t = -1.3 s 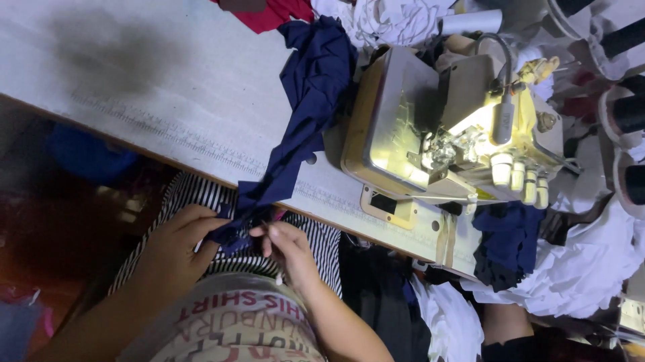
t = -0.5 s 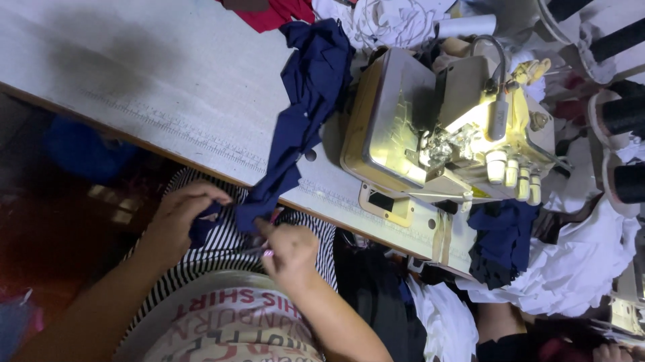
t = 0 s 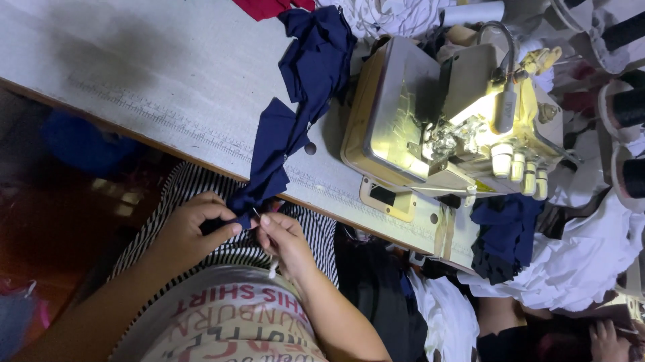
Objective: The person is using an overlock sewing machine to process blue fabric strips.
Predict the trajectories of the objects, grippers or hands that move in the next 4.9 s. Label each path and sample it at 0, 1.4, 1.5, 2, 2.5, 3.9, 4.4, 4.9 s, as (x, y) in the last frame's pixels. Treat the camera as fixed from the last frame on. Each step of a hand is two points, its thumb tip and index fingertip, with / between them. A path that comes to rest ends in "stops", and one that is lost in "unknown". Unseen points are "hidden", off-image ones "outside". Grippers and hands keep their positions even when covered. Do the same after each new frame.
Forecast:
pink-handled thread snips: (261, 220) (257, 215) (273, 206) (266, 236) (265, 225) (255, 176) (275, 202) (232, 247)
chain of sewn navy fabric strips: (300, 109) (305, 93) (305, 91) (295, 104) (297, 105) (283, 96) (284, 96) (282, 101)
bunch of navy fabric strips: (218, 223) (220, 221) (212, 217) (220, 227) (213, 229) (183, 233) (203, 233) (197, 250)
left hand: (238, 223)/(233, 222) (228, 219)/(229, 214) (209, 209)/(208, 203) (253, 245)/(247, 210) (233, 228)/(226, 221) (175, 261)/(187, 255) (208, 206)/(202, 205) (201, 231)/(196, 224)
right hand: (261, 216)/(251, 224) (256, 210)/(251, 220) (252, 209)/(267, 199) (251, 238)/(253, 231) (263, 213)/(250, 228) (262, 176)/(258, 155) (263, 203)/(270, 197) (222, 228)/(221, 247)

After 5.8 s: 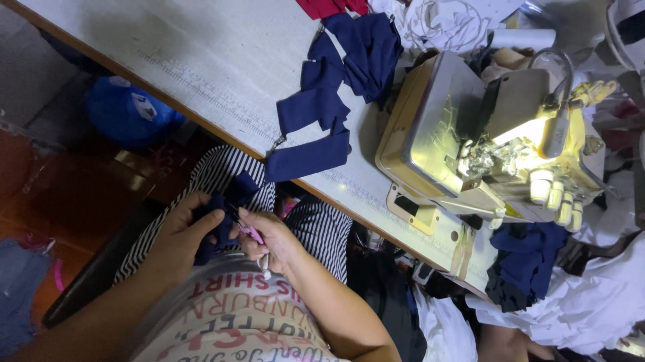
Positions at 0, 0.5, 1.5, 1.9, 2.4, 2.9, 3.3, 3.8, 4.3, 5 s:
pink-handled thread snips: (249, 229) (284, 208) (287, 201) (274, 226) (275, 185) (297, 191) (286, 192) (307, 161) (285, 216) (291, 186)
chain of sewn navy fabric strips: (326, 95) (324, 93) (327, 88) (328, 79) (320, 88) (317, 88) (326, 59) (334, 65) (343, 71) (341, 73)
bunch of navy fabric strips: (214, 229) (211, 222) (230, 211) (249, 205) (237, 207) (253, 206) (240, 202) (226, 194) (248, 202) (239, 197)
left hand: (222, 212)/(220, 212) (206, 184)/(207, 172) (246, 189)/(245, 188) (274, 185)/(271, 185) (239, 190)/(241, 194) (257, 170)/(273, 185) (257, 191)/(253, 192) (226, 181)/(225, 176) (265, 183)/(260, 185) (241, 185)/(247, 177)
right hand: (240, 212)/(234, 235) (263, 211)/(277, 194) (268, 200)/(282, 191) (259, 227)/(266, 222) (270, 178)/(269, 186) (298, 195)/(297, 185) (282, 188)/(270, 198) (294, 163)/(305, 147) (266, 213)/(267, 211) (290, 188)/(295, 178)

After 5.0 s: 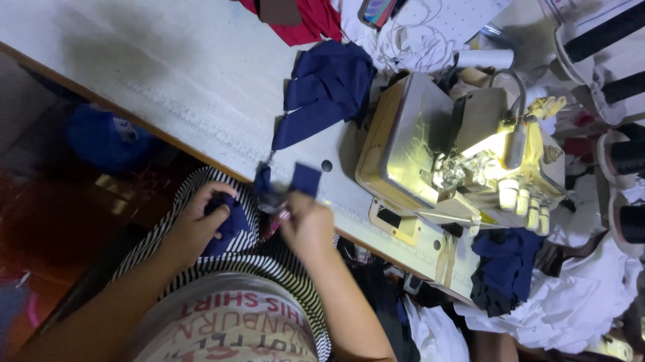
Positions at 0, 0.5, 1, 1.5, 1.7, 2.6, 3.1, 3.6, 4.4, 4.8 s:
pink-handled thread snips: (276, 208) (266, 221) (285, 195) (277, 216) (261, 215) (264, 235) hidden hidden (489, 282) (298, 199)
chain of sewn navy fabric strips: (319, 101) (315, 112) (315, 115) (309, 106) (306, 109) (320, 113) stops
bunch of navy fabric strips: (226, 221) (231, 239) (233, 236) (236, 235) (232, 241) (218, 257) (389, 280) (538, 240) (513, 257) (513, 257)
left hand: (227, 209)/(233, 201) (251, 222)/(243, 226) (242, 215)/(248, 213) (253, 215)/(247, 219) (252, 221)/(242, 227) (234, 249)/(232, 246) (411, 265)/(410, 254) (377, 273)/(385, 274) (255, 188)/(243, 170) (262, 191)/(262, 186)
right hand: (275, 210)/(280, 200) (263, 218)/(252, 228) (276, 208)/(290, 185) (274, 215)/(263, 227) (261, 206)/(252, 221) (264, 229)/(255, 249) (367, 295)/(377, 264) (529, 255)/(546, 258) (486, 267)/(479, 263) (302, 206)/(297, 183)

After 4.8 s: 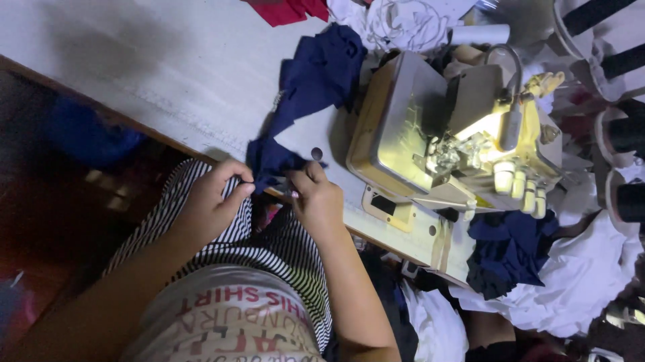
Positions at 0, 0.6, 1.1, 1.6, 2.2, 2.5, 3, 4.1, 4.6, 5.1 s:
pink-handled thread snips: (288, 189) (255, 232) (235, 212) (249, 214) (243, 212) (244, 211) (236, 207) (268, 186) (259, 231) (253, 189)
bunch of navy fabric strips: hidden hidden hidden hidden (225, 214) (217, 212) (206, 213) (204, 227) (237, 205) (207, 215)
left hand: (250, 182)/(249, 177) (216, 212)/(217, 179) (199, 209)/(206, 193) (226, 211)/(226, 210) (222, 205)/(226, 208) (212, 205)/(215, 204) (203, 203)/(205, 199) (214, 213)/(223, 208) (256, 196)/(251, 199) (214, 201)/(214, 189)
right hand: (293, 197)/(287, 173) (251, 217)/(237, 225) (235, 207)/(228, 225) (232, 215)/(235, 209) (242, 207)/(236, 218) (243, 207)/(236, 221) (237, 199)/(233, 212) (258, 190)/(264, 197) (241, 234)/(248, 225) (251, 187)/(245, 200)

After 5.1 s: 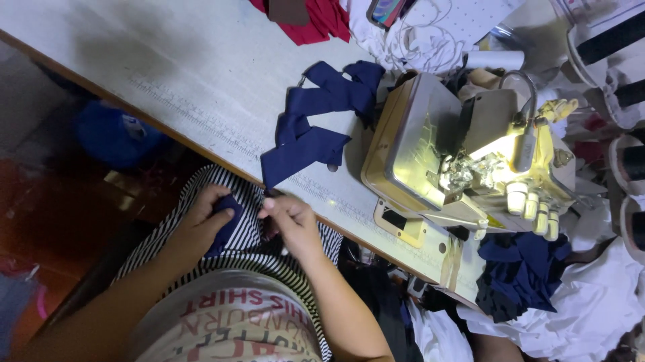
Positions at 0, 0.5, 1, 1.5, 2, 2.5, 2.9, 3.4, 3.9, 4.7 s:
pink-handled thread snips: (269, 198) (268, 224) (264, 204) (276, 205) (257, 224) (269, 214) (261, 213) (298, 171) (268, 223) (267, 214)
chain of sewn navy fabric strips: (315, 116) (322, 106) (326, 120) (325, 110) (329, 118) (321, 122) (316, 125) (313, 122) (330, 117) (325, 109)
bunch of navy fabric strips: (224, 221) (248, 221) (231, 217) (242, 216) (241, 206) (222, 199) (217, 201) (213, 207) (226, 218) (236, 222)
left hand: (231, 208)/(232, 197) (266, 202)/(269, 203) (243, 211)/(245, 207) (249, 194)/(264, 192) (257, 190)/(252, 194) (242, 198)/(237, 198) (230, 204)/(226, 197) (210, 200)/(229, 201) (240, 200)/(236, 194) (244, 193)/(261, 198)
right hand: (268, 196)/(261, 208) (267, 231)/(270, 220) (262, 196)/(253, 212) (278, 209)/(284, 202) (255, 228)/(255, 210) (268, 201)/(249, 211) (252, 194)/(241, 216) (293, 180)/(302, 169) (266, 215)/(253, 218) (274, 218)/(273, 209)

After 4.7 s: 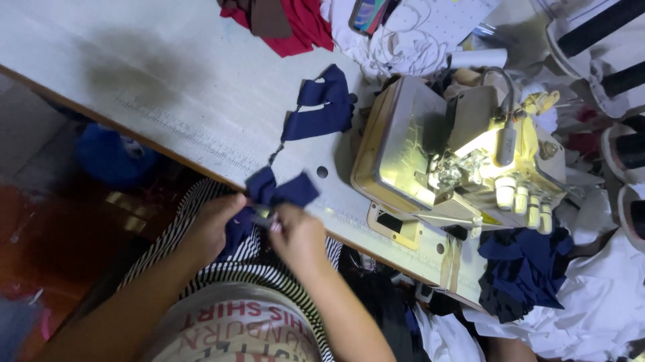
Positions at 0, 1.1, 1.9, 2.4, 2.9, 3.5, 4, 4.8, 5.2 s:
pink-handled thread snips: (267, 220) (280, 200) (263, 211) (271, 233) (260, 215) (284, 141) (241, 214) (302, 172) (262, 187)
chain of sewn navy fabric strips: (317, 116) (309, 123) (301, 146) (295, 130) (288, 150) (253, 182) (227, 207) (302, 144) (302, 144)
bunch of navy fabric strips: (237, 229) (242, 222) (217, 224) (242, 218) (224, 228) (213, 221) (186, 240) (243, 223) (235, 221)
left hand: (244, 201)/(260, 205) (245, 197)/(262, 200) (214, 219)/(215, 201) (251, 205)/(257, 201) (228, 222)/(231, 216) (216, 199)/(226, 193) (196, 219)/(202, 227) (247, 205)/(244, 201) (248, 215)/(246, 212)
right hand: (274, 224)/(273, 215) (288, 206)/(287, 198) (262, 205)/(259, 215) (264, 231)/(265, 229) (256, 202)/(249, 223) (277, 150)/(293, 134) (237, 228)/(228, 193) (292, 186)/(307, 162) (261, 196)/(265, 187)

